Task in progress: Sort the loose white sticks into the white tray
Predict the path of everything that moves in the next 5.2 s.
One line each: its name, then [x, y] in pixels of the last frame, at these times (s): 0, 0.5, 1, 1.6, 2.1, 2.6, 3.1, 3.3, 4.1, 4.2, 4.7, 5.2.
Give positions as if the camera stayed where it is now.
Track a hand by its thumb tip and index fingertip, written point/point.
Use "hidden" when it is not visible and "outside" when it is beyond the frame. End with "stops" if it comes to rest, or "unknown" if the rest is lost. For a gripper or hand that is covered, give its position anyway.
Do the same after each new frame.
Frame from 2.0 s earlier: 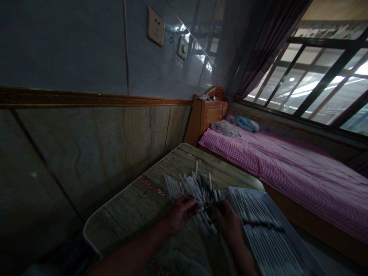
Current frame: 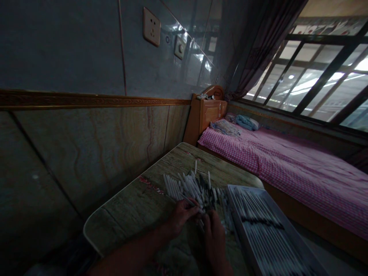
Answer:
white pen-like stick: [195, 206] [195, 205] [195, 206] [195, 206] [204, 203] [212, 200] [220, 197] [209, 198] [201, 198] [200, 199] [200, 200] [205, 204]
left hand: [201, 207]/[198, 207] [201, 209]/[199, 209] [201, 208]/[198, 208] [203, 212]/[199, 211] [213, 198]/[219, 197] [219, 191]/[222, 194] [214, 187]/[217, 185] [199, 185]/[197, 183] [193, 187]/[191, 184] [193, 187]/[191, 185] [196, 188]/[194, 187] [197, 191]/[197, 187]

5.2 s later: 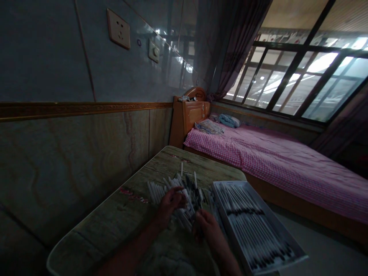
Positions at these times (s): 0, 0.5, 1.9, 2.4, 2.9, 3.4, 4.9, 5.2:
white pen-like stick: [190, 205] [236, 198] hidden hidden hidden hidden hidden hidden
left hand: [181, 194]/[181, 190] [179, 195]/[180, 193] [185, 205]/[188, 203] [189, 210]/[191, 211] [210, 210]/[213, 212] [210, 205]/[212, 206] [190, 223]/[193, 226] [188, 216]/[189, 204]
right hand: [197, 211]/[197, 222] [240, 197]/[241, 203] [204, 213]/[203, 215] [209, 212]/[207, 210] [232, 225]/[230, 219] [231, 226]/[227, 219] [206, 237]/[201, 229] [208, 230]/[202, 228]

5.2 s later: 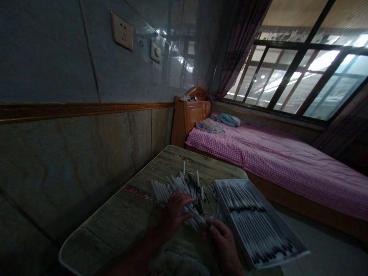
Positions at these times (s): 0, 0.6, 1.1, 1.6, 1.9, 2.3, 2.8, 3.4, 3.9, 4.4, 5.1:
left hand: [192, 212]/[193, 201] [183, 196]/[184, 198] [186, 198]/[184, 199] [187, 201]/[185, 199] [187, 201]/[186, 200] [187, 201]/[187, 201] [189, 204]/[188, 204] [192, 206]/[190, 206] stops
right hand: [211, 226]/[206, 225] [206, 201]/[202, 201] [205, 202]/[203, 205] [198, 207]/[199, 205] [197, 208]/[197, 206] [199, 210]/[197, 208] [199, 214]/[195, 216] [200, 217]/[195, 218] [201, 216]/[197, 223] stops

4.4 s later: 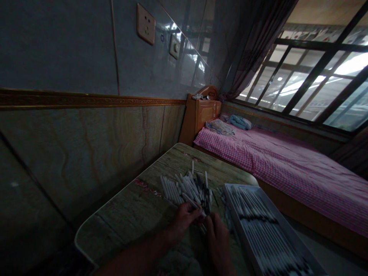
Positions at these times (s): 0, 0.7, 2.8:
white pen-like stick: [195, 205] [195, 206] [237, 200]
left hand: [204, 208]/[201, 210] [204, 207]/[200, 210] [219, 192]/[223, 196]
right hand: [209, 220]/[205, 226] [209, 219]/[204, 225] [241, 215]/[233, 219]

